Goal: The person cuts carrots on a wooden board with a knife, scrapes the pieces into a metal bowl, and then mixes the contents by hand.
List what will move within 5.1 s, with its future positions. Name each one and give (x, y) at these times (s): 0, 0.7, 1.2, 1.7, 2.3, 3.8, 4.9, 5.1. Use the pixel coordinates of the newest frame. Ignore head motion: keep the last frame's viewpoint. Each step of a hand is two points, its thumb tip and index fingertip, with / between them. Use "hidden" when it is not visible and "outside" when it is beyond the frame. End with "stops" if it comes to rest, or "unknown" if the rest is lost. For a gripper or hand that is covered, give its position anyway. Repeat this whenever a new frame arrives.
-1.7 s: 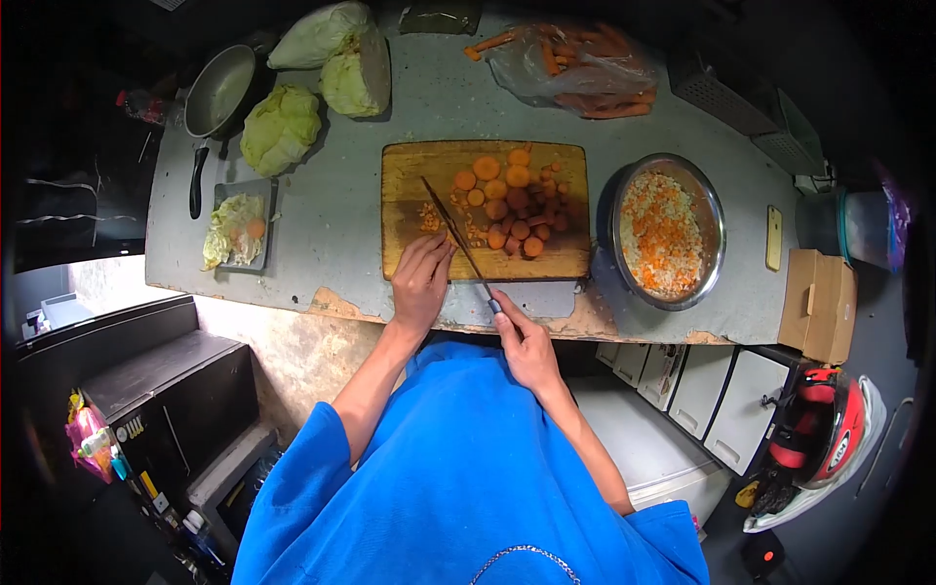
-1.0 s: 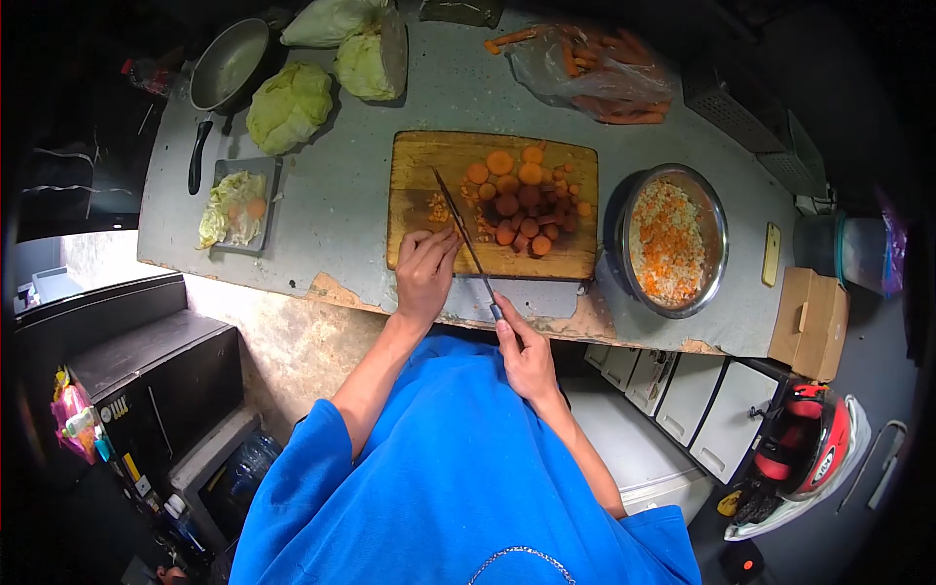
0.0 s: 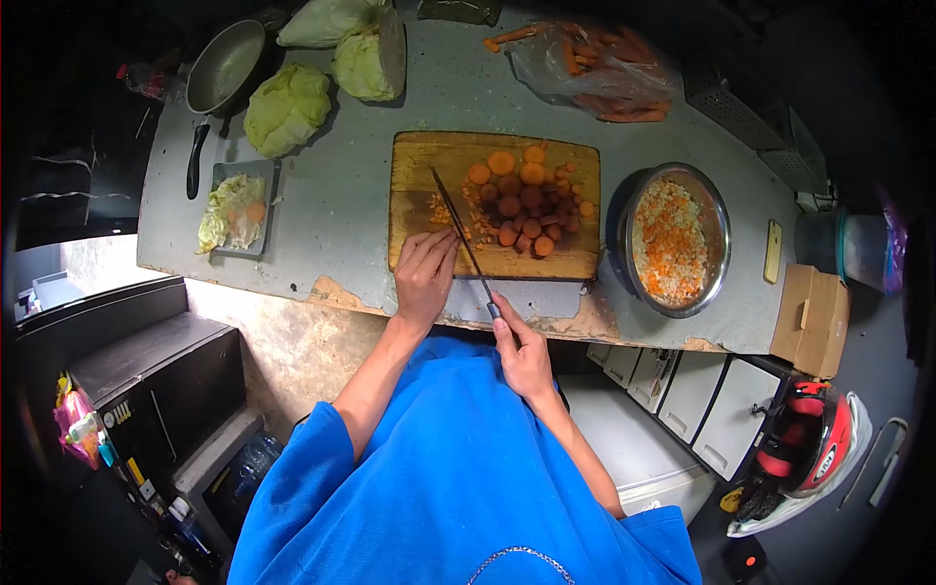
kitchen knife: (467, 244) (469, 237) (459, 242) (483, 242) (487, 244) (485, 234) (517, 239) (523, 239)
left hand: (452, 245)/(453, 234) (452, 243)/(431, 240) (449, 243)/(428, 242) (466, 246)/(459, 229) (469, 246)/(468, 239) (374, 243)/(377, 233) (379, 244)/(375, 238) (450, 241)/(451, 233)
right hand: (496, 321)/(493, 296) (496, 315)/(495, 288) (487, 315)/(485, 290) (505, 322)/(504, 296) (506, 319)/(503, 294) (511, 312)/(511, 284) (540, 318)/(539, 291) (544, 320)/(542, 293)

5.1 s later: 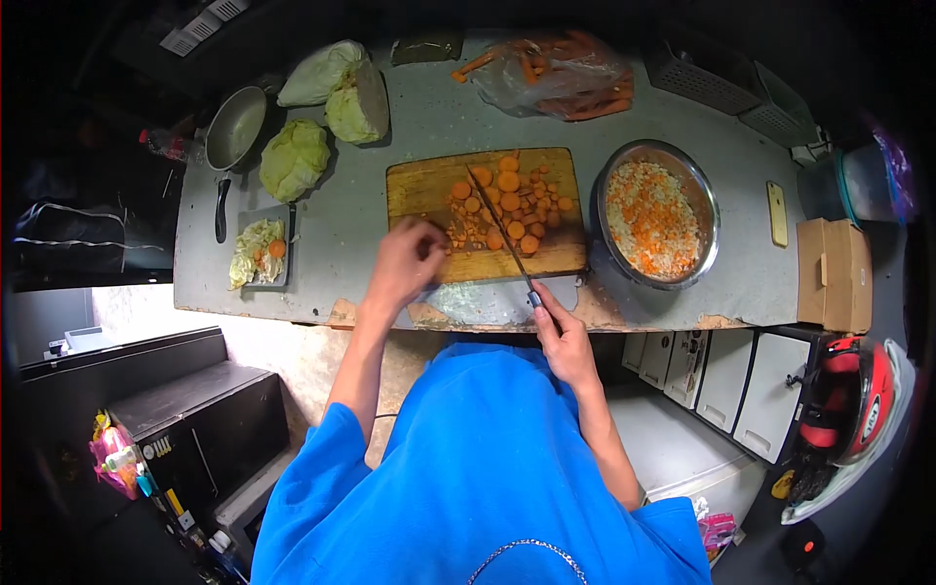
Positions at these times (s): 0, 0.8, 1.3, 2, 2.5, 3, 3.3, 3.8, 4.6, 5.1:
kitchen knife: (505, 238) (530, 257) (504, 264) (499, 260) (506, 267) (495, 270) (489, 275) (511, 287) (501, 281) (495, 275)
bunch of chopped carrot bits: (459, 234) (463, 225) (444, 224) (443, 224) (450, 230) (450, 231) (445, 232) (460, 232) (450, 229) (447, 235)
left hand: (439, 249)/(439, 242) (483, 253)/(485, 243) (477, 236)/(477, 236) (465, 227)/(447, 213) (442, 228)/(440, 223) (434, 231)/(430, 213) (419, 227)/(427, 201) (448, 222)/(454, 200) (456, 243)/(451, 239) (455, 243)/(452, 235)
right hand: (535, 310)/(533, 287) (563, 321)/(550, 294) (547, 317)/(526, 293) (544, 312)/(524, 289) (541, 329)/(530, 304) (541, 337)/(534, 307) (534, 337)/(526, 306) (542, 356)/(541, 325) (534, 346)/(531, 318) (533, 339)/(528, 312)

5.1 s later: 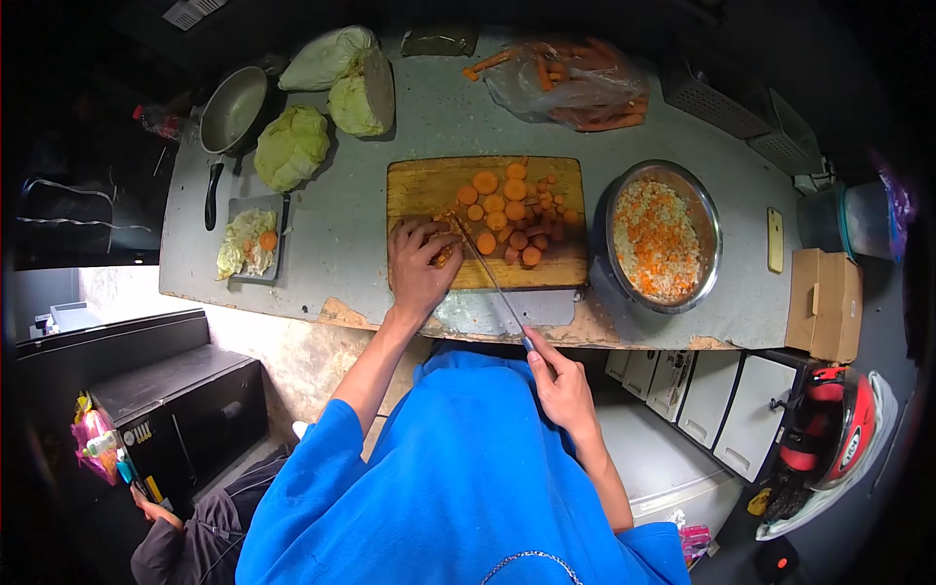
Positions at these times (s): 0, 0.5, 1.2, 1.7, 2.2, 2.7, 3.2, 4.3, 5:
kitchen knife: (496, 287) (496, 285) (488, 286) (490, 285) (475, 279) (474, 276) (470, 272) (484, 262) (494, 289)
left hand: (455, 249)/(453, 241) (455, 248)/(452, 242) (453, 249)/(450, 243) (447, 246)/(442, 236) (438, 255)/(433, 244) (441, 258)/(436, 246) (442, 254)/(438, 246) (399, 236)/(397, 222) (455, 263)/(455, 239)
right hand: (531, 355)/(527, 327) (529, 355)/(525, 330) (520, 354)/(518, 326) (521, 351)/(519, 325) (507, 346)/(506, 320) (507, 343)/(502, 321) (507, 335)/(507, 302) (521, 332)/(515, 301) (534, 344)/(517, 318)

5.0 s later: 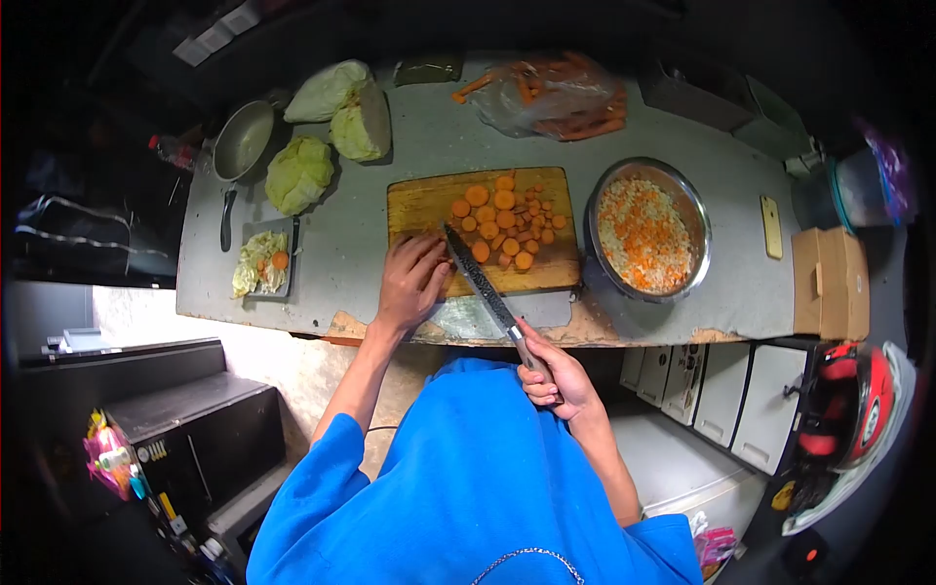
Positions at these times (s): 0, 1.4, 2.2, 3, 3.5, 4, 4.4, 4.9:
kitchen knife: (488, 291) (511, 281) (466, 283) stops
left hand: (450, 269)/(449, 247) (469, 271)/(445, 227) (430, 260)/(427, 254) stops
right hand: (529, 341)/(513, 318) (541, 344)/(536, 316) (506, 340)/(503, 319) stops

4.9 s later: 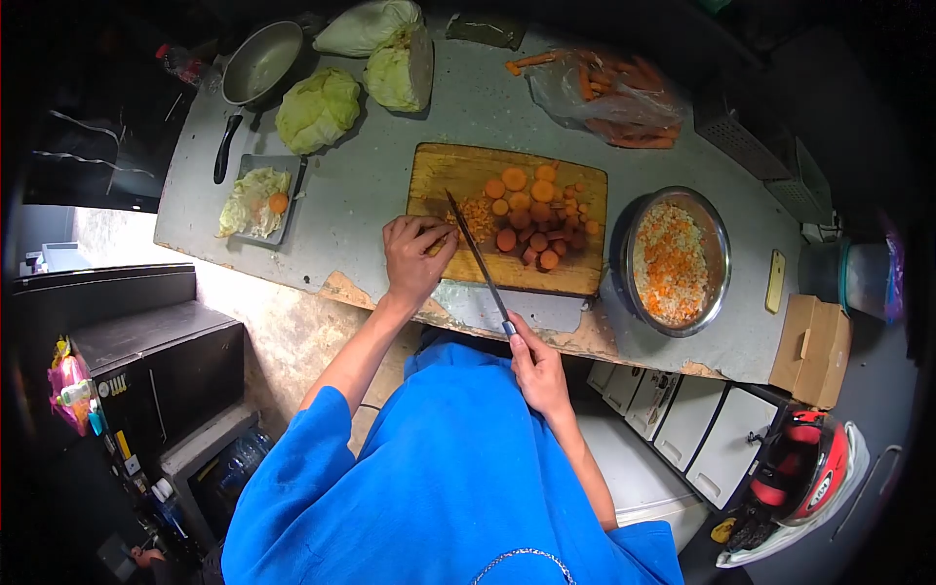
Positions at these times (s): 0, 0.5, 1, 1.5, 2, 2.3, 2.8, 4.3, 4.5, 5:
kitchen knife: (483, 266) (478, 265) (486, 255) (488, 254) (485, 251) (491, 251) (491, 250) (480, 249) (485, 250) (499, 245)
left hand: (453, 236)/(450, 229) (451, 236)/(450, 229) (459, 239)/(457, 228) (461, 244)/(461, 234) (461, 245)/(465, 233) (463, 244)/(465, 232) (464, 242)/(466, 228) (454, 243)/(445, 230) (459, 241)/(448, 220) (463, 227)/(466, 213)
right hand: (513, 336)/(510, 312) (510, 332)/(508, 307) (515, 325)/(511, 306) (513, 326)/(515, 300) (510, 320)/(513, 293) (516, 321)/(513, 300) (518, 319)/(515, 296) (504, 317)/(505, 293) (510, 316)/(507, 295) (516, 316)/(514, 294)

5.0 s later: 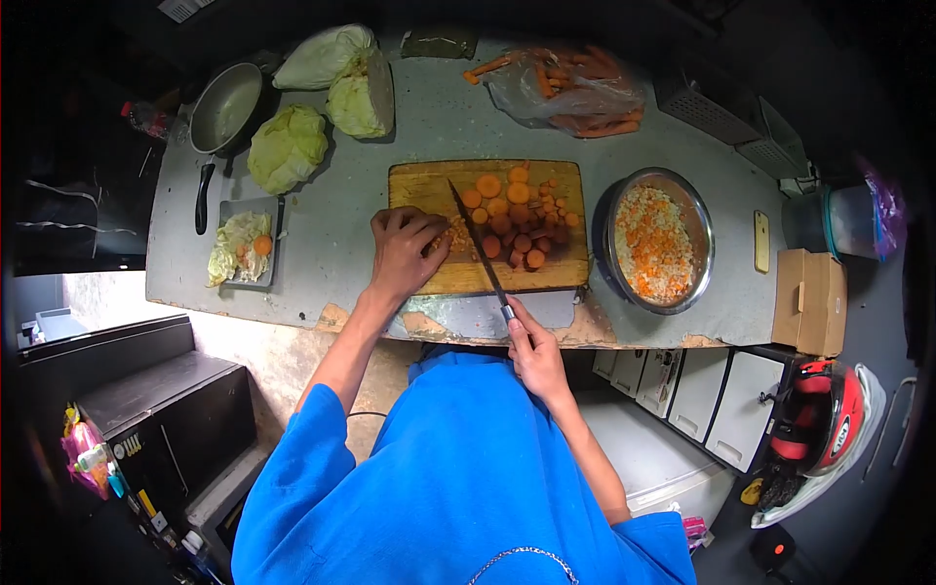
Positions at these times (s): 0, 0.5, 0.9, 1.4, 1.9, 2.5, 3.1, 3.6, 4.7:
kitchen knife: (483, 254) (469, 255) (470, 252) (469, 252) (466, 252) (466, 255) (470, 255) (475, 249) (477, 279)
left hand: (445, 242)/(446, 228) (445, 245)/(442, 238) (448, 245)/(443, 238) (448, 246)/(443, 240) (448, 248)/(442, 241) (447, 246)/(443, 238) (435, 235)/(434, 225) (427, 242)/(438, 228) (453, 271)/(463, 252)

